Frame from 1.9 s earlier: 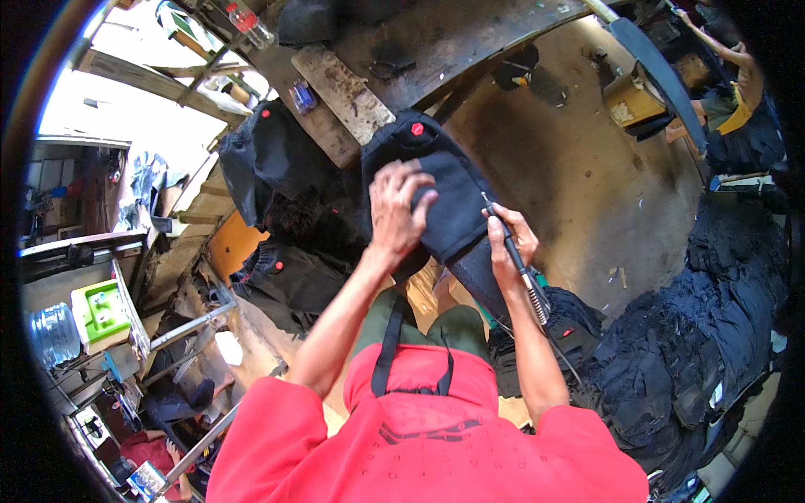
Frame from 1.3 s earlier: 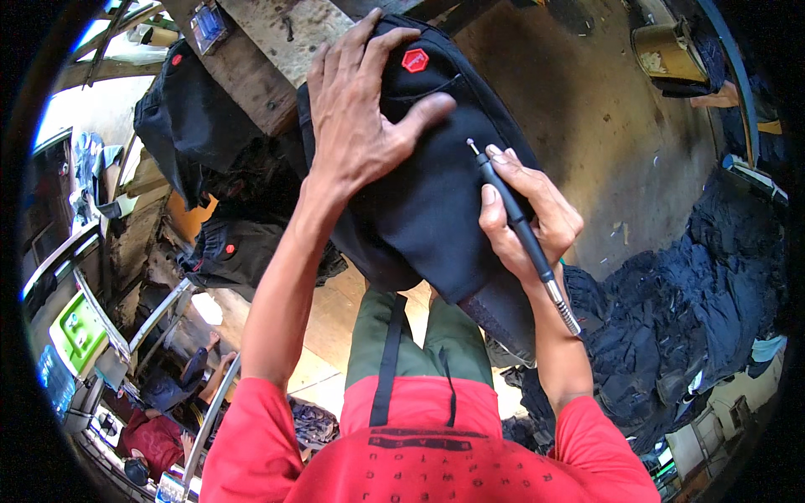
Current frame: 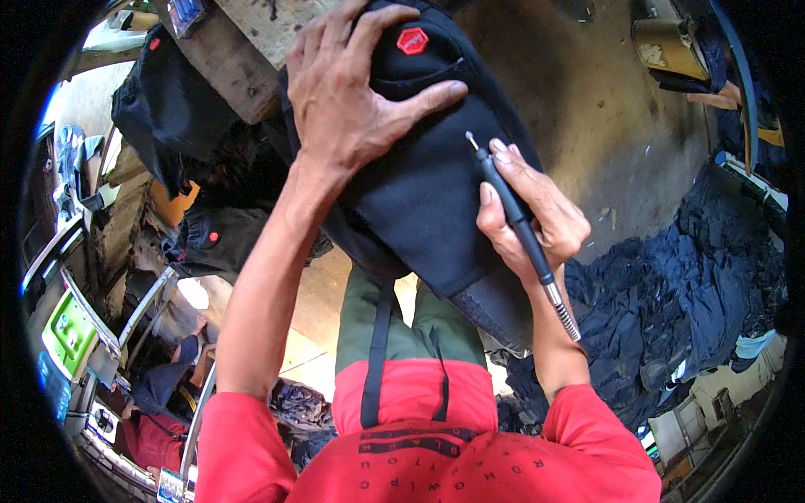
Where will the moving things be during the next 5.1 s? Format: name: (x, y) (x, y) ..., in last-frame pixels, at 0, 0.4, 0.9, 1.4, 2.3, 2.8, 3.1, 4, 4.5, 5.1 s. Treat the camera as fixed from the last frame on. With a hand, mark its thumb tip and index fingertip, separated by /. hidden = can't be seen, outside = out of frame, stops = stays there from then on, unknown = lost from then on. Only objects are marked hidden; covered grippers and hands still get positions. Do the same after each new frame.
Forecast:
pen-shaped rotary grinder with flexible shaft: (518, 221) (504, 209) (507, 215) (512, 223) (508, 203) (516, 201) (519, 206) (528, 227) (520, 231) (511, 224)
left hand: (451, 89)/(405, 16) (454, 84)/(411, 15) (438, 78)/(402, 16) (441, 79)/(404, 16) (439, 77)/(401, 17) stops
right hand: (492, 179)/(502, 151) (473, 168)/(481, 143) (483, 178)/(485, 149) (494, 189)/(490, 157) (479, 166)/(487, 136) (487, 162)/(500, 136) (493, 165)/(500, 134) (510, 190)/(511, 159) (501, 196)/(499, 168) (489, 189)/(488, 159)

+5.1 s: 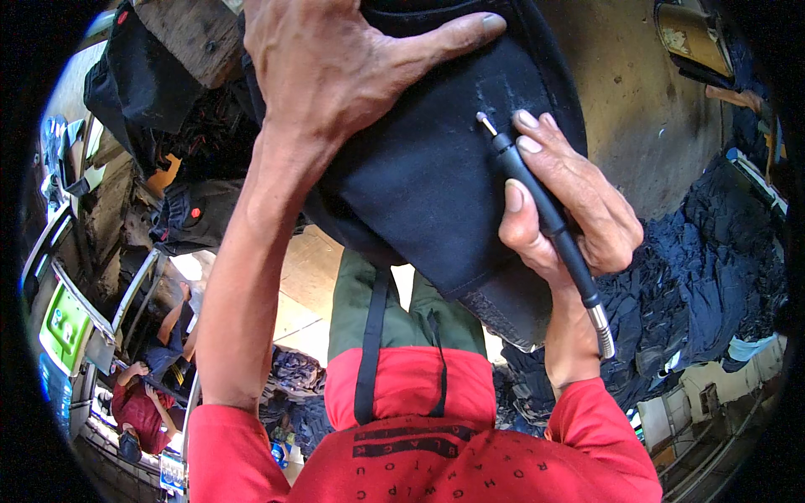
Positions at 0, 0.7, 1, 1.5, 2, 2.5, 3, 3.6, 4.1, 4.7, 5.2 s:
black denim shorts with red tag: (415, 135) (417, 138) (417, 139) (417, 136) (417, 138) (416, 140) (416, 140) (418, 140) (412, 134) (383, 163) (387, 170)
pen-shaped rotary grinder with flexible shaft: (552, 226) (554, 235) (560, 244) (555, 215) (564, 212) (569, 232) (572, 244) (569, 245) (502, 303) (468, 287) (463, 289)
right hand: (524, 175)/(528, 134) (529, 185)/(529, 143) (534, 193)/(535, 153) (526, 162)/(533, 120) (535, 158)/(546, 116) (546, 176)/(550, 136) (546, 191)/(551, 152) (542, 190)/(543, 155) (477, 249)/(490, 216) (442, 234)/(448, 210) (440, 237)/(442, 215)

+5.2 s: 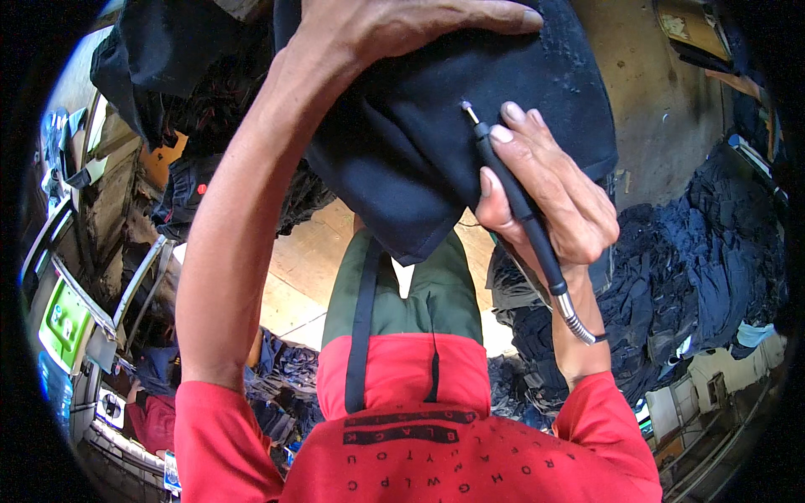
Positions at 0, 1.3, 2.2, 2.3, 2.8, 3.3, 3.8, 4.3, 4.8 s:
black denim shorts with red tag: (434, 94) hidden (445, 107) (447, 107) (454, 54) (440, 49) (434, 72) (434, 113) (435, 116)
pen-shaped rotary grinder with flexible shaft: (522, 211) (537, 242) (541, 248) (542, 249) (620, 203) (624, 204) (592, 264) (534, 285) (534, 282)
right hand: (494, 159)/(499, 129) (505, 180)/(514, 151) (515, 201)/(524, 173) (514, 205)/(526, 175) (587, 131)/(620, 121) (584, 133)/(618, 117) (581, 214)/(618, 186) (515, 248)/(522, 229) (511, 247)/(521, 226)

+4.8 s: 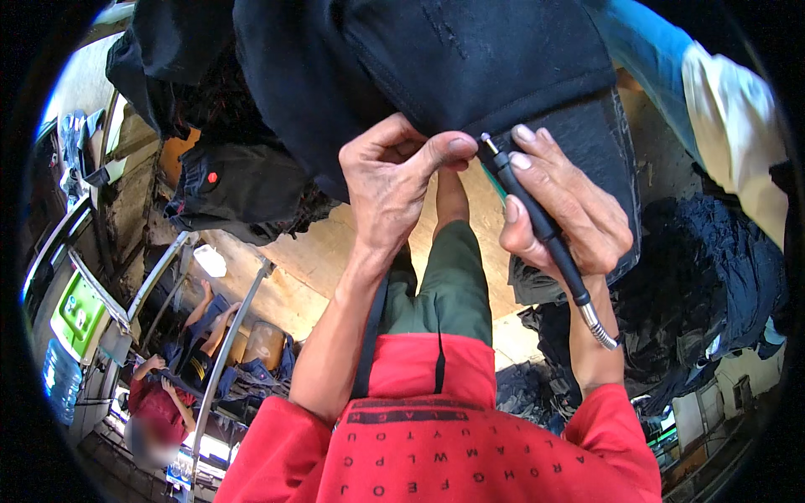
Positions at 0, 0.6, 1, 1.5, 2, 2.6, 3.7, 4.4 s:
pen-shaped rotary grinder with flexible shaft: (543, 228) (556, 223) (565, 220) (600, 212) (571, 214) (583, 211) (605, 201) (619, 201)
right hand: (512, 188)/(518, 156) (531, 177)/(537, 142) (539, 173)/(549, 138) (574, 167)/(581, 129) (552, 174)/(554, 136) (565, 171)/(570, 133) (588, 157)/(601, 124) (600, 151)/(618, 122)

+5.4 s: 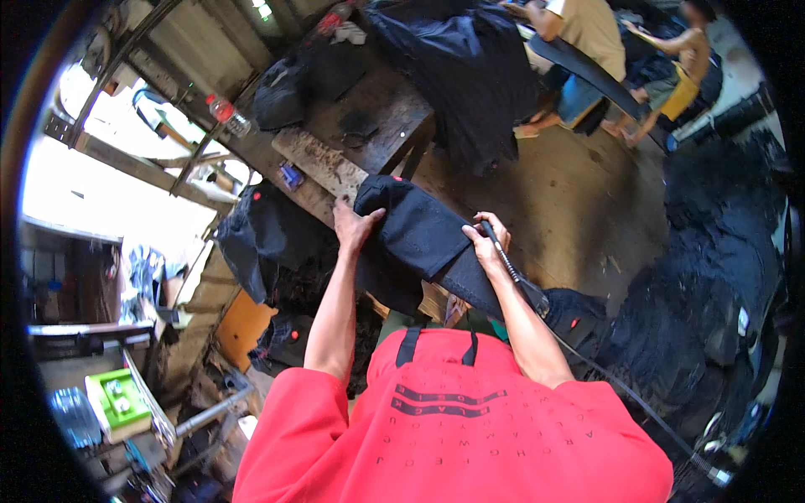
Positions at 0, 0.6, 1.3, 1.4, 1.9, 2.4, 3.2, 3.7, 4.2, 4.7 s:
black denim shorts with red tag: (409, 233) (433, 251) (468, 265) (442, 242) (435, 238) (430, 243) (418, 237) stops
pen-shaped rotary grinder with flexible shaft: (498, 249) (535, 282) (555, 279) (498, 286) (485, 280) (473, 257) (442, 261) (441, 259) (442, 255) (441, 252)
left hand: (378, 212)/(346, 199) (385, 216)/(376, 206) (443, 227)/(435, 218) (418, 201)/(410, 189) (427, 251)/(414, 232) (418, 251)/(403, 233) (418, 253)/(398, 228) (418, 258)/(396, 227) stops
right hand: (466, 229)/(476, 221) (512, 261)/(517, 254) (530, 264)/(538, 251) (474, 274)/(479, 259) (469, 259)/(467, 246) (452, 245)/(449, 233) (427, 258)/(424, 246) (428, 257)/(423, 245) (432, 253)/(426, 240) (431, 251)/(427, 237)

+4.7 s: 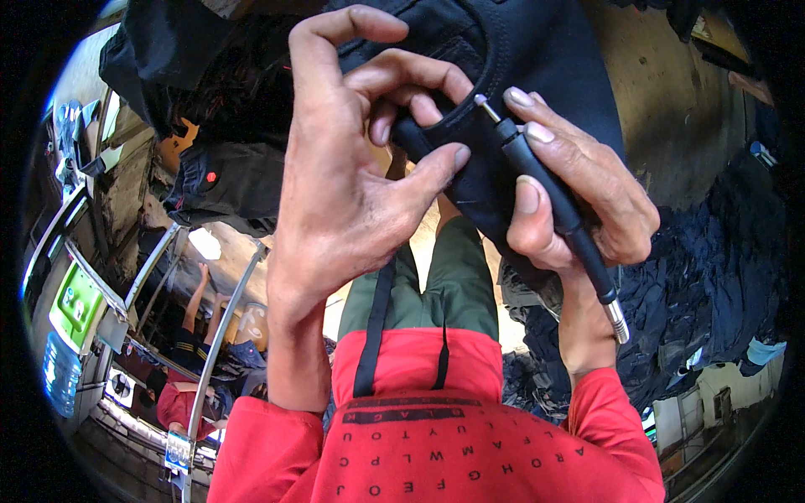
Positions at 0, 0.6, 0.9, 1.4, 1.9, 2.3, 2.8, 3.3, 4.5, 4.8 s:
black denim shorts with red tag: (516, 83) (513, 86) (513, 87) (507, 91) (507, 93) (545, 110) (564, 120) (498, 61) (478, 65) (474, 38)
pen-shaped rotary grinder with flexible shaft: (565, 214) (573, 203) (577, 198) (581, 188) (585, 187) (601, 307) (539, 274) (478, 269) (658, 242) (494, 206)
left hand: (458, 154)/(401, 29) (462, 157)/(398, 31) (464, 157)/(395, 31) (456, 159)/(384, 38) (452, 161)/(412, 51) (486, 101)/outside (511, 112)/(476, 59) (379, 84)/(374, 42) (386, 39)/outside (388, 39)/outside
right hand: (526, 171)/(537, 123) (532, 161)/(545, 111) (538, 153)/(552, 104) (541, 142)/(557, 91) (536, 136)/(557, 87) (571, 244)/(598, 223) (522, 231)/(556, 228) (476, 220)/(489, 208) (645, 159)/(653, 140) (454, 151)/(464, 102)

